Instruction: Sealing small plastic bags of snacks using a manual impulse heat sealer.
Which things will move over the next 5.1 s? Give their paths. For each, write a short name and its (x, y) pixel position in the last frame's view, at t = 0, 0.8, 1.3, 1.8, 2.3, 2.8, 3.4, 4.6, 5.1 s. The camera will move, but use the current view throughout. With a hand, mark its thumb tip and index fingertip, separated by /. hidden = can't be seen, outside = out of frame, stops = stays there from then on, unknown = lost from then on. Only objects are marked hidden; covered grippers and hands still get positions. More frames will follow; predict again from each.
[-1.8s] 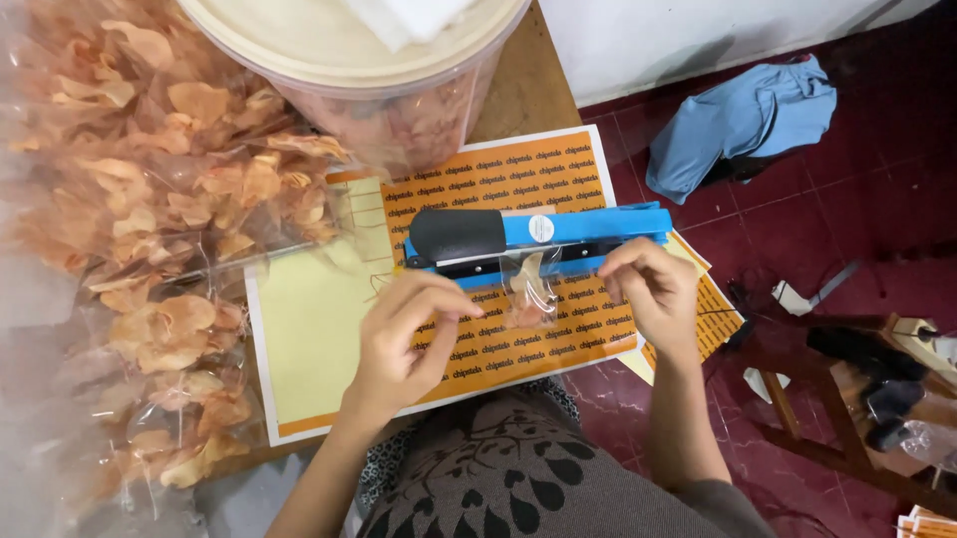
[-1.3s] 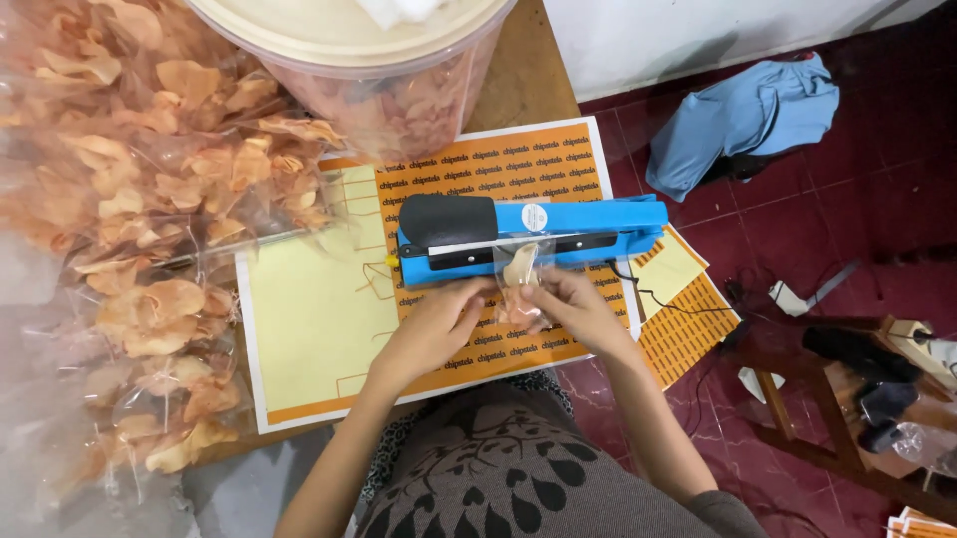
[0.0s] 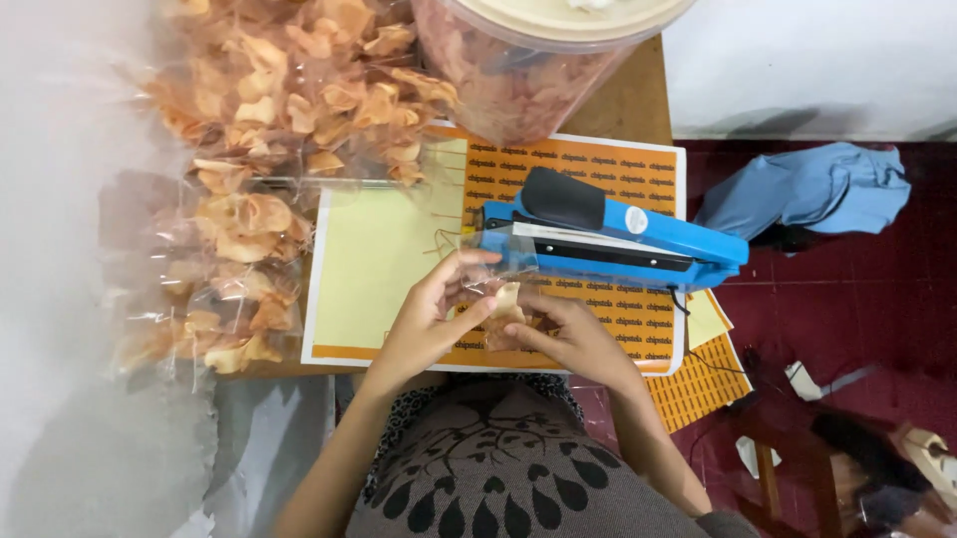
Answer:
small clear bag of chips: (504, 303) (427, 288) (422, 293) (397, 290) (388, 291) (332, 282) (291, 273) hidden (297, 268)
left hand: (498, 303)/(501, 255) (427, 296)/(415, 260) (402, 303)/(395, 275) (368, 300)/(362, 295) (359, 303)/(348, 298) (295, 306)/(285, 302) (246, 288)/(231, 276) (283, 289)/(285, 276) (439, 273)/(465, 267)
right hand: (507, 325)/(495, 304) (438, 299)/(437, 282) (431, 292)/(428, 287) (411, 284)/(406, 277) (393, 283)/(385, 280) (333, 303)/(328, 273) (288, 265)/(280, 249) (342, 299)/(317, 257) (490, 331)/(471, 319)

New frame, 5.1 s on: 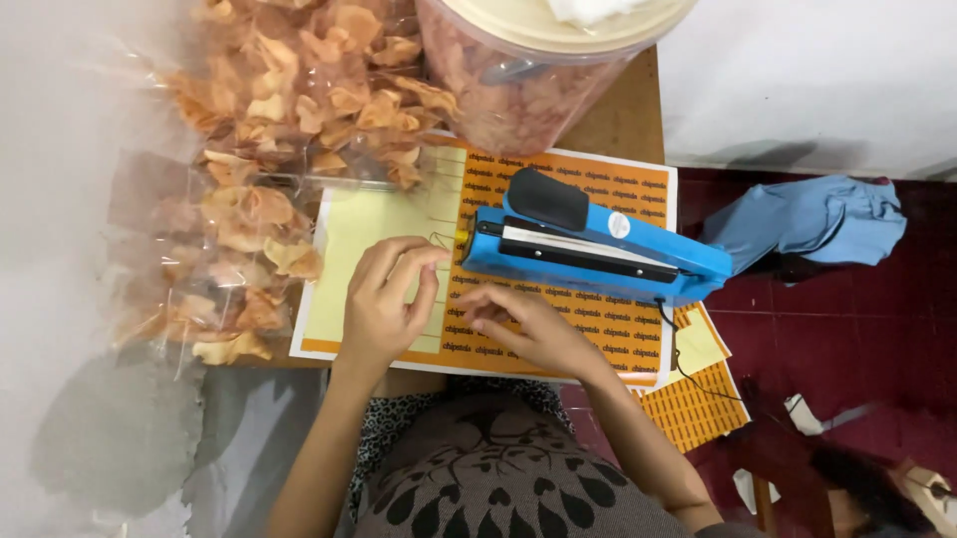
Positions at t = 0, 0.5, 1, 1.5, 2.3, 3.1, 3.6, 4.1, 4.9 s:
small clear bag of chips: (404, 167) (404, 167) (389, 197) (430, 288) (559, 319) (589, 311) (575, 309) stops
left hand: (425, 260)/(449, 255) (412, 207)/(410, 182) (363, 208)/(366, 211) (391, 280)/(386, 281) (584, 304)/(578, 284) (613, 294)/(596, 307) (599, 271)/(580, 309) (582, 265)/(590, 313) (586, 255)/(593, 290)
right hand: (473, 321)/(455, 309) (439, 290)/(426, 218) (415, 275)/(400, 230) (437, 287)/(438, 285) (602, 288)/(594, 295) (609, 288)/(592, 290) (592, 297)/(582, 293) (593, 293)/(583, 298) (612, 277)/(594, 303)

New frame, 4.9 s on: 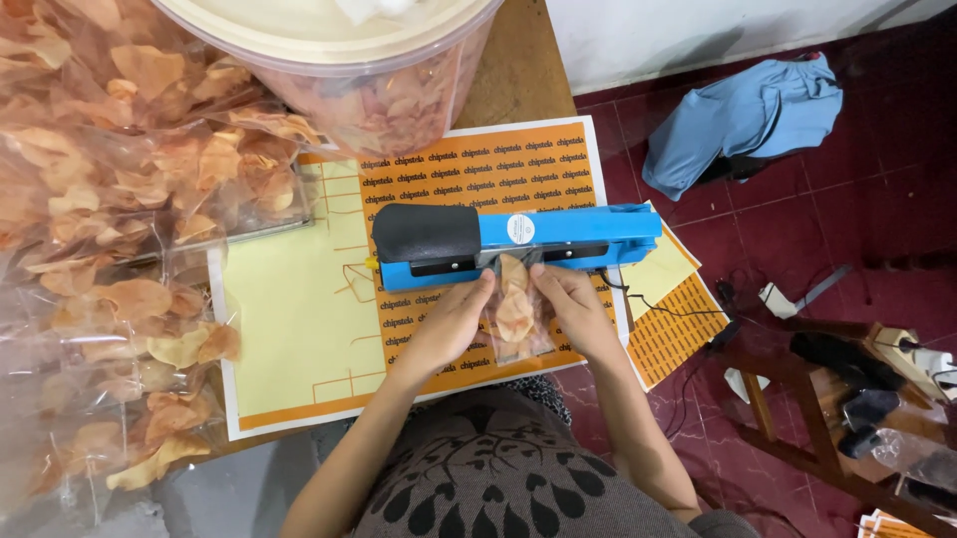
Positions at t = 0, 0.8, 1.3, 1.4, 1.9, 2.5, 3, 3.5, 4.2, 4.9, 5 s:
left hand: (496, 268)/(520, 291) (500, 273)/(519, 309) (515, 290)/(506, 328) stops

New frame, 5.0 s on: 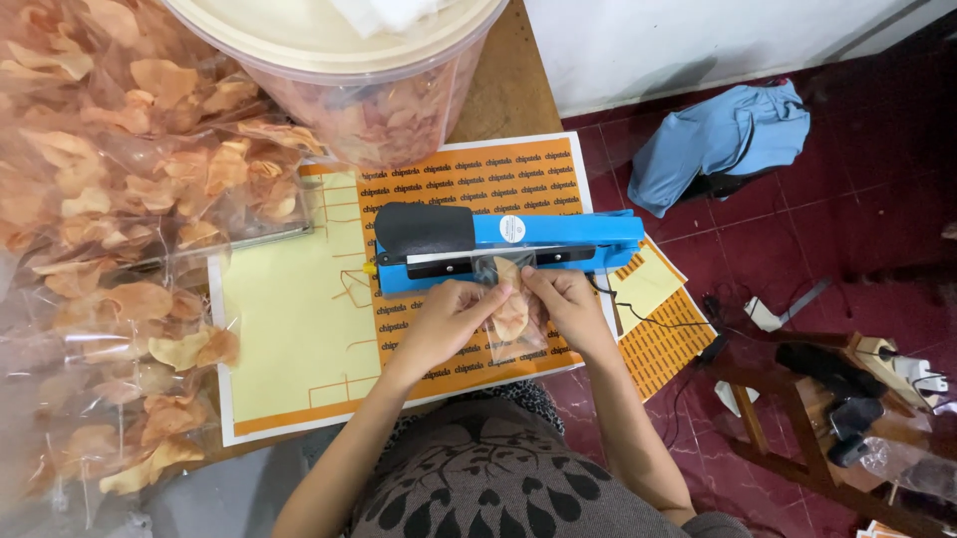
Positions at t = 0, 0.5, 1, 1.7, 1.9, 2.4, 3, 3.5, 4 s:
left hand: (505, 290)/(497, 328) (505, 289)/(495, 328) (503, 288)/(494, 327) (487, 294)/(480, 345) (486, 312)/(491, 317) (466, 176)/(451, 182) (447, 195)/(431, 201) (438, 200)/(427, 211) (427, 202)/(425, 233)
right hand: (528, 268)/(528, 308) (526, 269)/(524, 307) (527, 269)/(525, 306) (522, 279)/(523, 312) (523, 277)/(521, 309) (524, 278)/(522, 310) (524, 275)/(526, 305) (525, 274)/(526, 306) (555, 258)/(560, 308)

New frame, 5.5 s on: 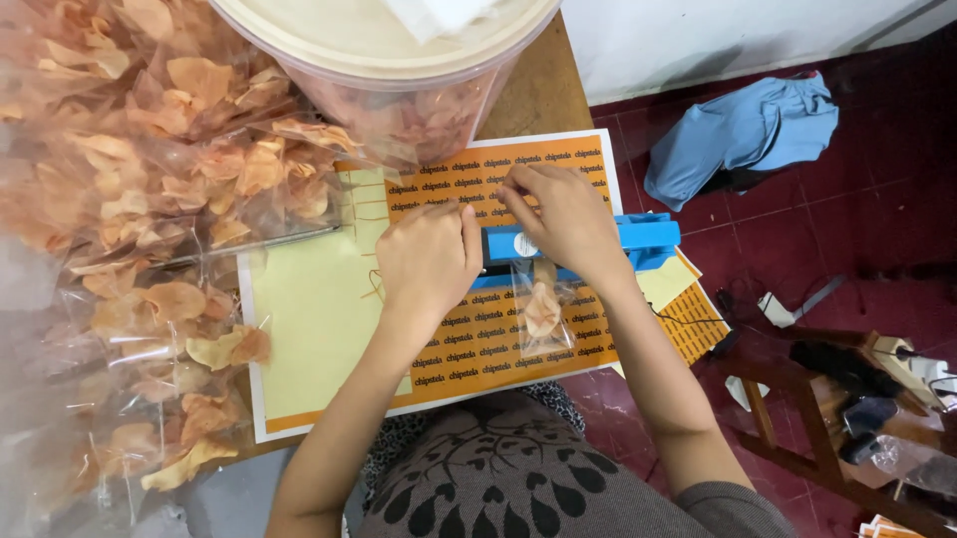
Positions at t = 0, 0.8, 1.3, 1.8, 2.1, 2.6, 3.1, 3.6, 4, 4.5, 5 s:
small clear bag of chips: (543, 303) (543, 303) (543, 303) (542, 310) (528, 325) (457, 348) (383, 361) (320, 379) (303, 369) (306, 381) (258, 385)
left hand: (468, 213)/(463, 228) (519, 252)/(547, 207) (495, 332)/(505, 332) (499, 318)/(513, 314) (496, 343)/(513, 306) (435, 343)/(438, 306) (340, 336)/(354, 331) (259, 348)/(285, 335) (302, 369)/(276, 323) (293, 380)/(260, 332) (250, 385)/(201, 352)
right hand: (499, 189)/(504, 202) (608, 211)/(580, 225) (559, 307)/(547, 302) (552, 322)/(540, 303) (536, 336)/(524, 325) (475, 360)/(470, 351) (408, 373)/(399, 357) (352, 394)/(340, 374) (337, 380)/(330, 360) (340, 378)/(329, 353) (293, 353)/(292, 354)

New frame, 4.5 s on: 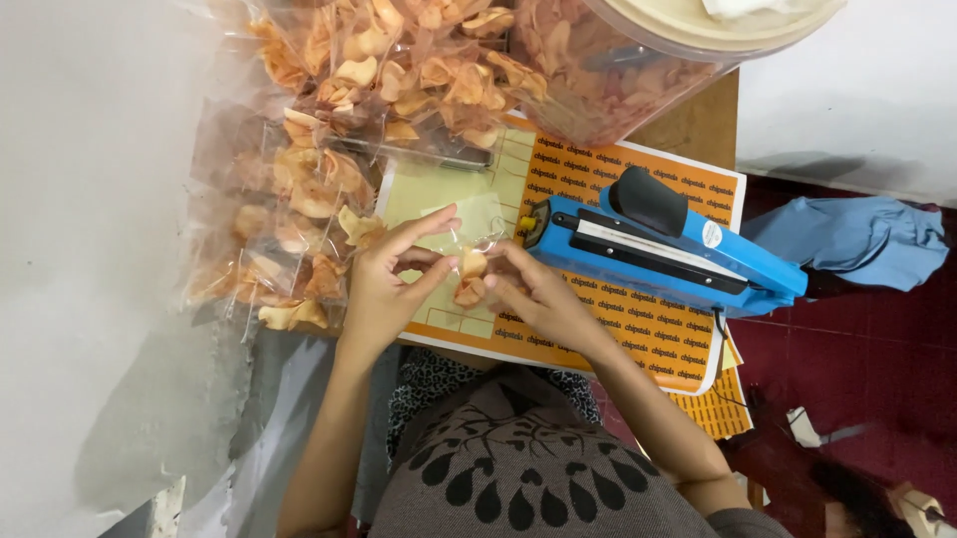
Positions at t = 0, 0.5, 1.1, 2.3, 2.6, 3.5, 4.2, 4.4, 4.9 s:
small clear bag of chips: (474, 263) (428, 251) (417, 235) (405, 243) (423, 233) (373, 228) (361, 201) (356, 198) hidden
left hand: (455, 261)/(453, 205) (411, 252)/(392, 205) (392, 247)/(366, 203) (381, 256)/(367, 217) (385, 256)/(362, 220) (357, 238)/(365, 208) (346, 193)/(349, 149) (339, 187)/(342, 132) (405, 183)/(404, 146)
right hand: (483, 280)/(476, 257) (451, 242)/(448, 244) (436, 220)/(430, 218) (426, 231)/(423, 222) (442, 221)/(438, 217) (397, 253)/(382, 199) (383, 207)/(378, 164) (371, 202)/(366, 155) (404, 211)/(402, 180)

